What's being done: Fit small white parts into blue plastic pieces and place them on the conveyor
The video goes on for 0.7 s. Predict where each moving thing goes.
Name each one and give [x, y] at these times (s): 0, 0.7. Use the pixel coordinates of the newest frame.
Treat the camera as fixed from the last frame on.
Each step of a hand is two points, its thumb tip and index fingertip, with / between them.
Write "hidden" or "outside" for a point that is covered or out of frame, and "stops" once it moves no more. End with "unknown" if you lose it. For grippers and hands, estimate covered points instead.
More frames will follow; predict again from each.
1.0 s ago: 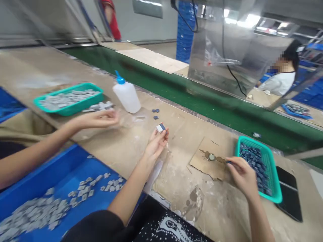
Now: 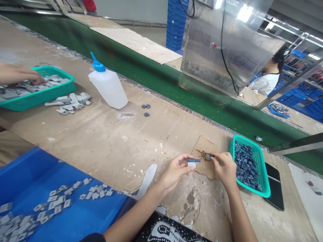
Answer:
small dark blue plastic cap: [212, 155] [201, 160]
right hand: [213, 156]/[211, 155] [204, 163]/[211, 154]

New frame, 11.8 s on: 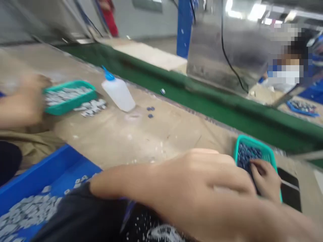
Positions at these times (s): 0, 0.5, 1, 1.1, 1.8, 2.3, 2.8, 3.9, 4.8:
blue and white plastic piece: [163, 91] [163, 91] [163, 91] [163, 91] [182, 97] [192, 124] [192, 148] [199, 159] [200, 167]
small dark blue plastic cap: hidden hidden hidden hidden hidden [207, 156] [213, 155] [205, 161] [207, 167]
right hand: [254, 165]/[251, 163] [256, 165]/[251, 162] [256, 166]/[251, 163] [255, 166]/[251, 163] [244, 159]/[241, 157] [212, 158]/[208, 159] [216, 157]/[216, 157] [210, 164]/[216, 163] [198, 172]/[204, 157]

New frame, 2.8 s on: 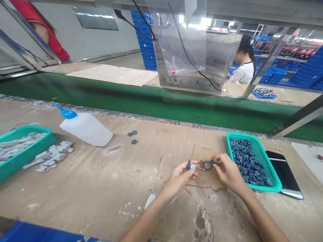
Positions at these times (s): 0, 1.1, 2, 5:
blue and white plastic piece: [191, 166] [201, 175] [204, 181] [194, 121]
blue and white plastic piece: hidden [126, 105] [126, 105] [170, 107]
small dark blue plastic cap: [212, 163] [207, 175] [211, 180] hidden
left hand: [195, 170]/[197, 163] [206, 179]/[199, 180] [209, 186]/[200, 185] [183, 110]/[182, 105]
right hand: [216, 163]/[215, 164] [213, 176]/[218, 173] [205, 189]/[206, 171] unknown

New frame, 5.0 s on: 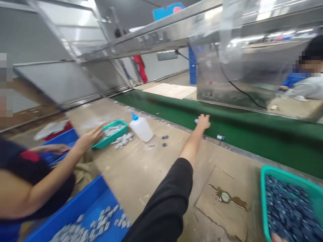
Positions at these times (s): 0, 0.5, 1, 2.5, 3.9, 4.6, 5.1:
blue and white plastic piece: [197, 121] [202, 140] [213, 182] [202, 191] [209, 211] [213, 138] [217, 137]
small dark blue plastic cap: hidden hidden hidden [223, 196] [216, 215] hidden hidden

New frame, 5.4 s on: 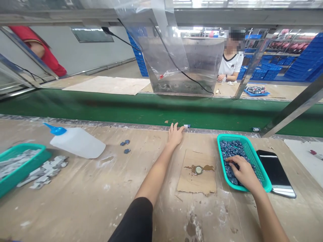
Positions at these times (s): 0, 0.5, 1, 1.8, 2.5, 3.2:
blue and white plastic piece: [187, 126] [195, 125] stops
left hand: [178, 134]/[184, 128] [180, 138]/[184, 132] [180, 139]/[183, 132] [179, 138]/[179, 132] stops

